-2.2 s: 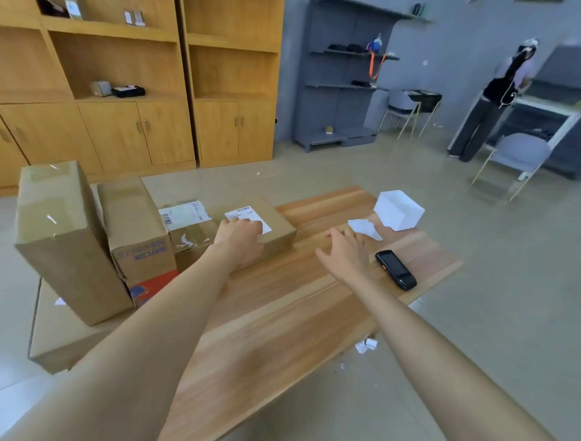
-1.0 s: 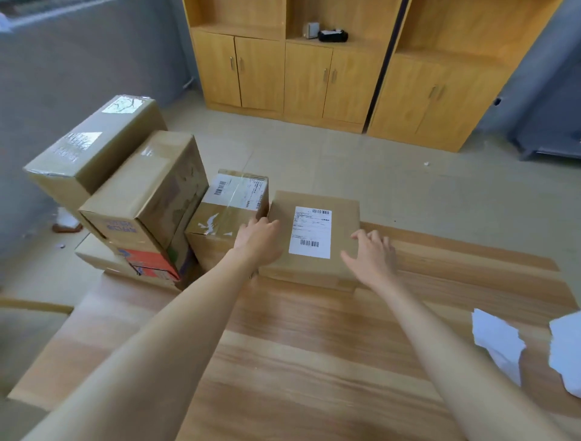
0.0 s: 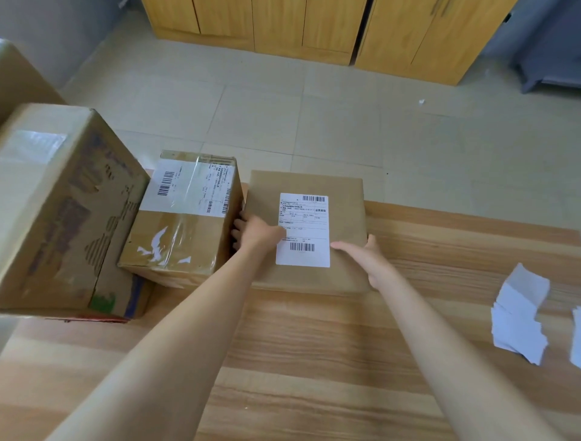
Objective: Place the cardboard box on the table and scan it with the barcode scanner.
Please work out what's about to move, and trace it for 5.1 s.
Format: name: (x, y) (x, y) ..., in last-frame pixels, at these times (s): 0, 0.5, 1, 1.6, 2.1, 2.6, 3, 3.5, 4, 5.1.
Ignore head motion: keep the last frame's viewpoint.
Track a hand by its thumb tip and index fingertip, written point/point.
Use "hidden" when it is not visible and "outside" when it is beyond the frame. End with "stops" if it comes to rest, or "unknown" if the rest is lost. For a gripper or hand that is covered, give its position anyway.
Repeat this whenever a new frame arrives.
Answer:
flat cardboard box with shipping label: (306, 230) (342, 250) (402, 372) (389, 389) (395, 400) (403, 414) (399, 407) (400, 415) (401, 430) (404, 424)
left hand: (280, 232)/(240, 214) (317, 252)/(270, 226) (372, 387)/(317, 338) (354, 405)/(308, 359) (364, 419)/(316, 357) outside/(317, 381) outside/(316, 382) outside/(312, 386) outside/(316, 385) outside/(312, 391)
right hand: (331, 243)/(357, 237) (372, 267)/(397, 257) (443, 402)/(461, 374) (434, 423)/(451, 382) outside/(529, 415) outside outside outside outside outside

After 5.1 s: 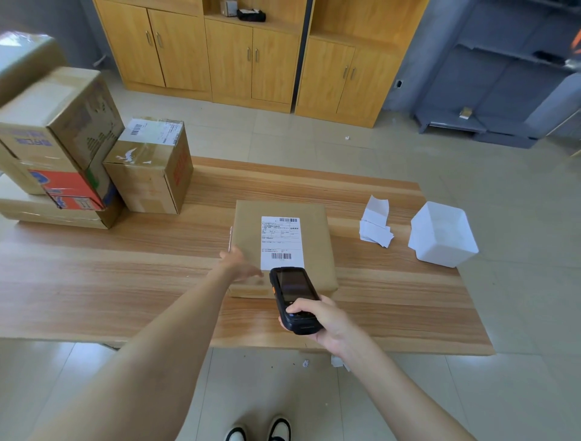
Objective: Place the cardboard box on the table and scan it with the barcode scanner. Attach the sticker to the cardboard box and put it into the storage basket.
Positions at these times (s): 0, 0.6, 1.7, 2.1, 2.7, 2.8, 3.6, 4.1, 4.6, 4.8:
black handheld barcode scanner: (296, 298) (346, 280) (365, 301) (368, 303) (366, 310) stops
left hand: (262, 275)/(231, 246) (260, 277)/(229, 247) (251, 283)/(226, 259) (251, 283)/(225, 258) (261, 259)/(244, 236) (262, 252)/(249, 232) (302, 233)/(302, 218) (359, 215)/(357, 205) (367, 206)/(362, 199) (362, 207)/(356, 201)
right hand: (285, 316)/(287, 298) (330, 293)/(343, 281) (353, 320)/(371, 308) (356, 319)/(369, 313) (346, 279)/(365, 262) (340, 271)/(357, 250) (353, 249)/(365, 226) (407, 233)/(411, 219) (397, 217)/(396, 207) (389, 213)/(389, 208)

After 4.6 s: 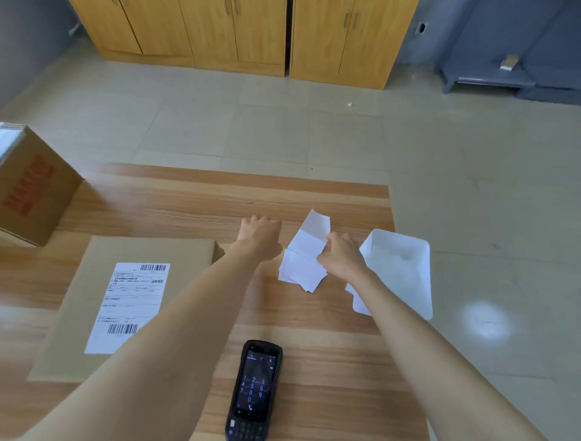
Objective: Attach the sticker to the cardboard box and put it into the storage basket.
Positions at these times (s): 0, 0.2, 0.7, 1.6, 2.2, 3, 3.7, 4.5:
white sticker with red characters: (310, 238) (310, 238) (310, 238) (300, 207) (300, 187) (270, 189) (275, 197) (285, 200)
white sticker backing paper: hidden hidden hidden (308, 190) (321, 167) (297, 176) (314, 171) (309, 185)
left hand: (276, 241)/(276, 227) (278, 237)/(276, 225) (269, 238)/(266, 226) (277, 156)/(277, 144) (305, 171)/(301, 176) (280, 163)/(291, 169) (276, 161)/(279, 167) (268, 167)/(266, 171)
right hand: (322, 255)/(328, 236) (319, 243)/(326, 232) (320, 234)/(324, 229) (328, 182)/(325, 171) (309, 182)/(305, 180) (305, 177)/(302, 186) (288, 181)/(294, 173) (306, 187)/(286, 164)

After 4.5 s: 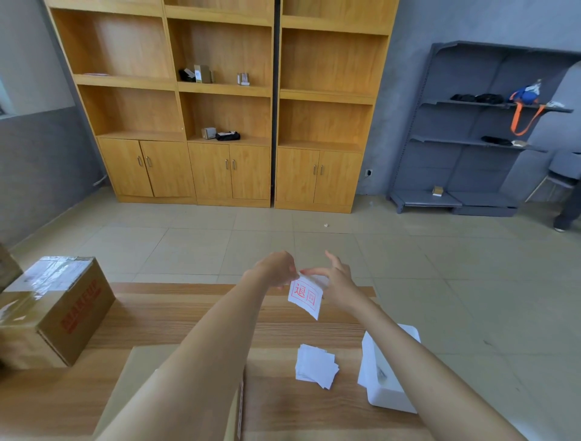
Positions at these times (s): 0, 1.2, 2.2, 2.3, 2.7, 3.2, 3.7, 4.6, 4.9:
white sticker with red characters: (306, 296) (307, 293) (311, 287) (310, 285) (310, 282) (310, 281) (297, 274) (295, 272) (316, 285)
white sticker backing paper: (320, 284) (319, 303) (327, 307) (328, 306) (331, 305) (332, 306) (327, 305) (333, 307) (363, 316)
left hand: (293, 273)/(290, 276) (302, 277)/(297, 278) (301, 270)/(294, 269) (301, 269)/(293, 269) (298, 267)/(288, 268) (295, 265)/(285, 265) (284, 258)/(272, 259) (279, 262)/(270, 263) (302, 277)/(295, 275)
right hand: (319, 286)/(303, 271) (312, 283)/(310, 293) (324, 297)/(324, 305) (325, 297)/(325, 304) (322, 296)/(323, 305) (317, 296)/(319, 301) (327, 308)/(330, 319) (335, 308)/(334, 316) (367, 321)/(367, 323)

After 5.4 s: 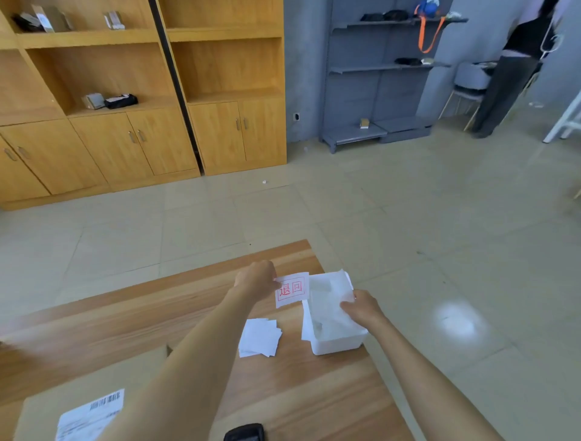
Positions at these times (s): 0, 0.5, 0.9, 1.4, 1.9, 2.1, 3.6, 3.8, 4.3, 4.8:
white sticker with red characters: (291, 289) (279, 290) (254, 309) (171, 373) outside outside outside outside outside outside
left hand: (276, 281)/(271, 276) (262, 286)/(260, 280) (235, 308)/(237, 300) (144, 379)/(140, 356) outside outside outside outside outside outside
right hand: (345, 304)/(346, 307) (327, 288)/(335, 274) (268, 305)/(269, 301) (187, 360)/(188, 358) outside outside outside outside outside outside

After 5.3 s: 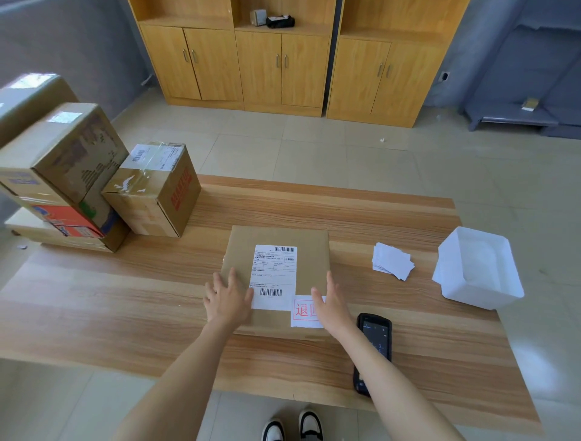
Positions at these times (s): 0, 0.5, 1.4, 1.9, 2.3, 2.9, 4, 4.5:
flat cardboard box with shipping label: (275, 279) (275, 279) (256, 236) (165, 232) outside outside outside outside
white sticker with red characters: (306, 311) (307, 312) (300, 267) (237, 258) (97, 304) outside outside outside
left hand: (251, 286)/(230, 267) (246, 282)/(223, 281) (220, 248)/(194, 247) (99, 263)/(51, 266) outside outside outside outside
right hand: (313, 286)/(329, 269) (313, 283)/(335, 274) (299, 231)/(314, 225) (218, 232)/(232, 202) (63, 279)/(97, 224) outside outside outside

